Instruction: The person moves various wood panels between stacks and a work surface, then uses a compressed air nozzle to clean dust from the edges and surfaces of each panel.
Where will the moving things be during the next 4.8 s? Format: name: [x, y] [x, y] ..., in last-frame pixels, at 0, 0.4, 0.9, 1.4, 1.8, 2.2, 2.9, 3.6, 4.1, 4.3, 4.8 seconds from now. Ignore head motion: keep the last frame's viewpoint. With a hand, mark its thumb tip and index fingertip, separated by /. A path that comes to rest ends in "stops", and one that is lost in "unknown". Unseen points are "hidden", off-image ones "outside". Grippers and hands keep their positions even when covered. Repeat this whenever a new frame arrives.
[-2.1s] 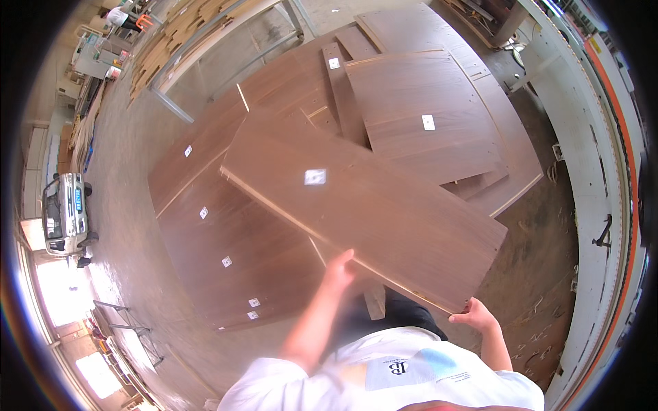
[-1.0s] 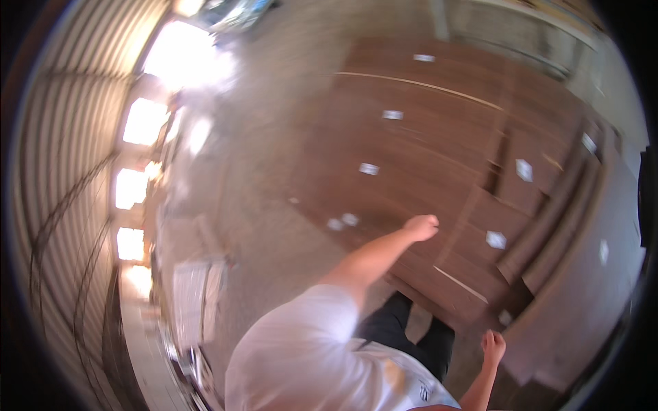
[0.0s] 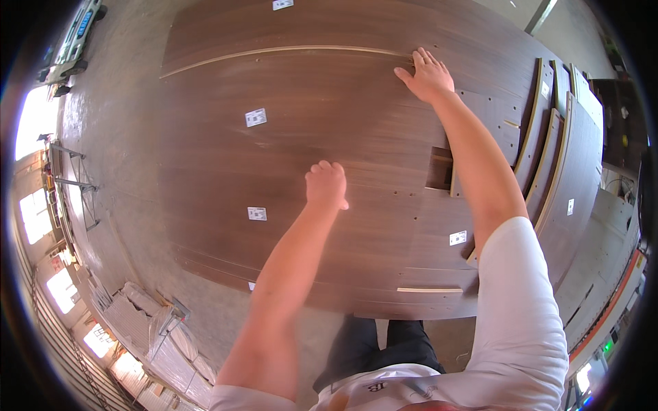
wide brown wood panel with white label: [303, 18] [303, 18] [317, 18] [339, 24] [399, 31] [410, 29] [382, 89] [418, 236] [539, 317] [558, 313] [555, 265]
left hand: [343, 206]/[332, 176] [337, 209]/[325, 181] [336, 209]/[324, 180] [334, 210]/[322, 181] [333, 210]/[321, 182] [337, 206]/[326, 177] [345, 194]/[334, 164] [347, 239]/[360, 225] [469, 295]/[467, 285] [520, 285]/[517, 279] [450, 313]/[447, 311]
right hand: [400, 69]/[418, 50] [412, 82]/[426, 54] [426, 68]/[429, 60] [456, 70]/[452, 66] [522, 89]/[530, 87] [525, 83]/[525, 89] [493, 219]/[488, 212] [452, 335]/[454, 327] [470, 390]/[476, 368] [478, 378]/[484, 362] [484, 312]/[478, 312]

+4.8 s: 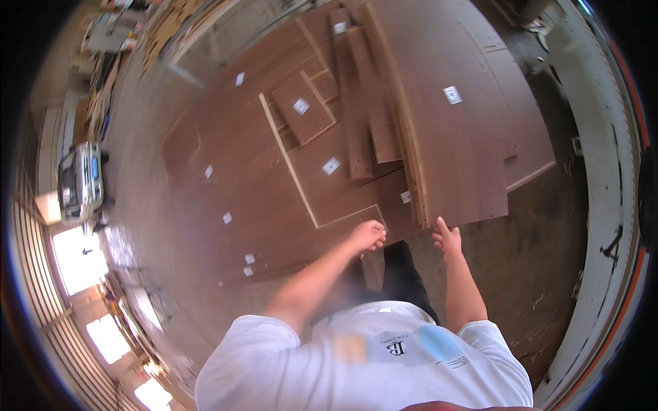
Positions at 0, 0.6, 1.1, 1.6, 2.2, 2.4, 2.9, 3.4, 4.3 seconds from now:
wide brown wood panel with white label: [452, 118] [443, 97] stops
long narrow brown wood strips: [288, 252] [288, 252] [288, 252] [278, 276] [260, 299] [264, 302] [295, 304] [409, 297] [594, 158]
left hand: [384, 231]/[384, 232] [339, 279]/[341, 279] [301, 271]/[304, 269] [285, 269]/[290, 262] [264, 291]/[276, 274] [265, 294]/[277, 279] [287, 287]/[303, 274] [400, 274]/[417, 261] [568, 144]/[567, 146]
right hand: [440, 219]/[442, 225] [396, 246]/[404, 232] [363, 238]/[346, 211] [361, 277]/[346, 245] [335, 307]/[319, 287] [351, 308]/[335, 289] [408, 312]/[404, 294] [486, 329]/[496, 315] [603, 257]/[611, 244]

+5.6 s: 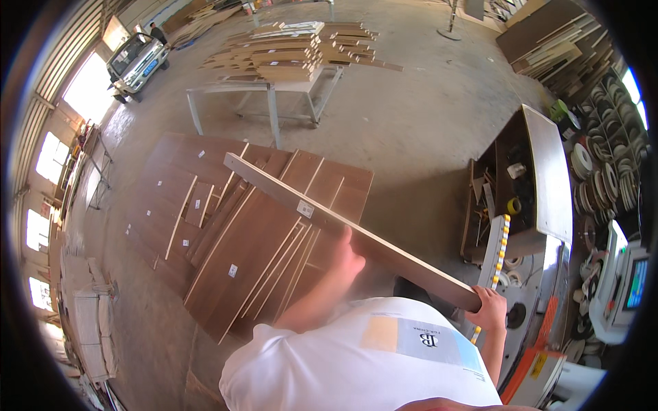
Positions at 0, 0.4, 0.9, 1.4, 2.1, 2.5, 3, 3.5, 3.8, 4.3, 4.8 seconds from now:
long narrow brown wood strips: [347, 234] [363, 157] [359, 82] [346, 27] [323, 27] [302, 27] [288, 33] [283, 39] [289, 34] [289, 34] hidden
left hand: [347, 227]/[356, 225] [354, 161]/[364, 159] [357, 90]/[366, 89] [372, 41]/[377, 44] [343, 39]/[347, 41] [335, 39]/[336, 43] [346, 71]/[346, 72] [354, 79]/[353, 88] [375, 115]/[373, 120] [417, 160]/[416, 163] [433, 164]/[428, 165]
right hand: [470, 310]/[475, 289] [483, 203]/[479, 183] [463, 121]/[458, 110] [433, 70]/[431, 63] [394, 40]/[391, 38] [359, 40]/[357, 38] [331, 49]/[328, 45] [331, 50]/[329, 45] [322, 43]/[313, 38] outside [328, 160]/[326, 165]

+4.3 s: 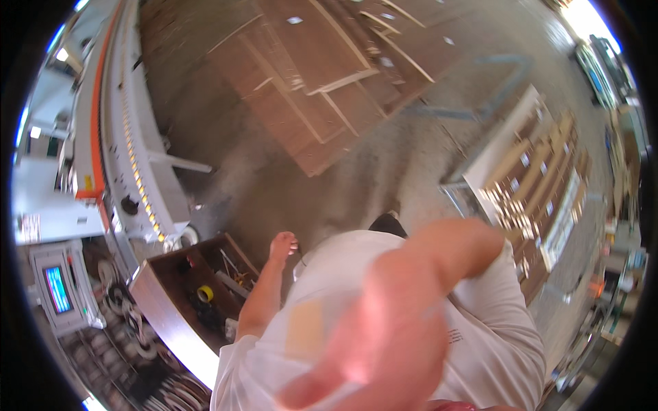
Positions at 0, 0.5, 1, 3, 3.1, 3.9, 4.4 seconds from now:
wide brown wood panel with white label: [308, 36] [308, 36] [308, 36] [209, 172] [207, 178] [221, 181] [231, 183]
left hand: [292, 235]/[293, 234] [277, 247]/[282, 243] [262, 217]/[263, 217] [204, 196]/[206, 191] [203, 200]/[206, 196] [126, 297]/[125, 304] [112, 321]/[115, 325]
right hand: [322, 382]/[296, 371] [323, 121]/[325, 121] [325, 95]/[327, 108] [301, 108]/[302, 117] [293, 110]/[295, 118] [255, 100]/[268, 108] [268, 97]/[283, 103]

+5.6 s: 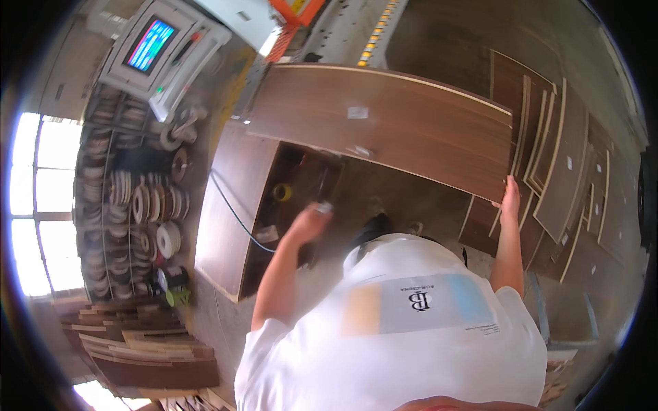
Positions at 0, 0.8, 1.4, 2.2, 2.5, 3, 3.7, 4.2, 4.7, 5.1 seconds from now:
wide brown wood panel with white label: [563, 164] [563, 164] [563, 164] [563, 164] [563, 164] [563, 164] [563, 164] [563, 164] [564, 173] [553, 188]
wide brown wood panel with white label: [380, 118] [378, 120] [380, 121] [364, 119] [366, 105] [390, 72] [433, 24] stops
metal compressed air nozzle with hose: [329, 195] [298, 204] [352, 204] [295, 140] [296, 123] [316, 77] [394, 199] [417, 204] [438, 185] [474, 186]
left hand: [321, 217]/[319, 217] [298, 224]/[291, 225] [340, 219]/[340, 216] [317, 149]/[318, 147] [317, 133]/[321, 130] [333, 89]/[336, 92] [370, 202]/[369, 198] [400, 208]/[392, 204] [433, 199]/[420, 203] [464, 202]/[454, 205]
right hand: [511, 175]/[505, 175] [507, 173]/[505, 178] [510, 180]/[508, 185] [483, 188]/[488, 191] [487, 172]/[493, 176] [493, 126]/[500, 131] [504, 208]/[498, 210] [518, 241]/[511, 241] [535, 215]/[530, 221] [507, 233]/[504, 243]

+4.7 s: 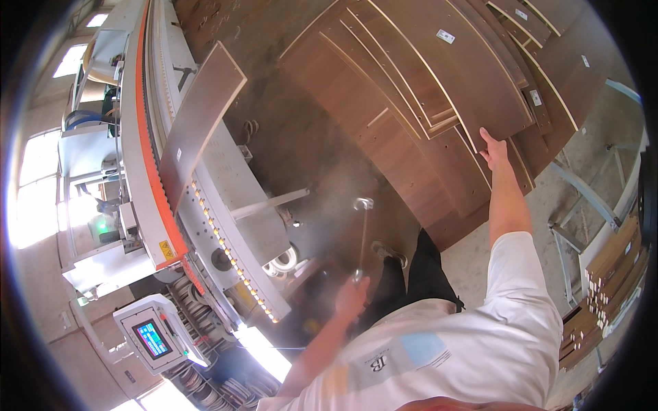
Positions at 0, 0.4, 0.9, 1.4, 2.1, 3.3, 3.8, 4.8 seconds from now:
wide brown wood panel with white label: [452, 51] [461, 95] [493, 204] [475, 223] [303, 260] [298, 244] stops
metal compressed air nozzle with hose: [361, 257] [383, 229] [440, 188] [437, 185] [285, 287] [335, 323] [346, 340] [335, 318]
left hand: [365, 278]/[363, 287] [387, 256]/[383, 266] [443, 212]/[450, 216] [442, 212]/[448, 218] [301, 296]/[310, 291] [332, 343]/[329, 336] [341, 358]/[337, 351] [336, 337]/[330, 327]
right hand: [482, 129]/[487, 134] [474, 191]/[485, 192] [514, 312]/[510, 305] [537, 320]/[540, 322] [450, 188]/[448, 187] [399, 174]/[402, 179] [391, 180]/[403, 169] [404, 191]/[411, 194]

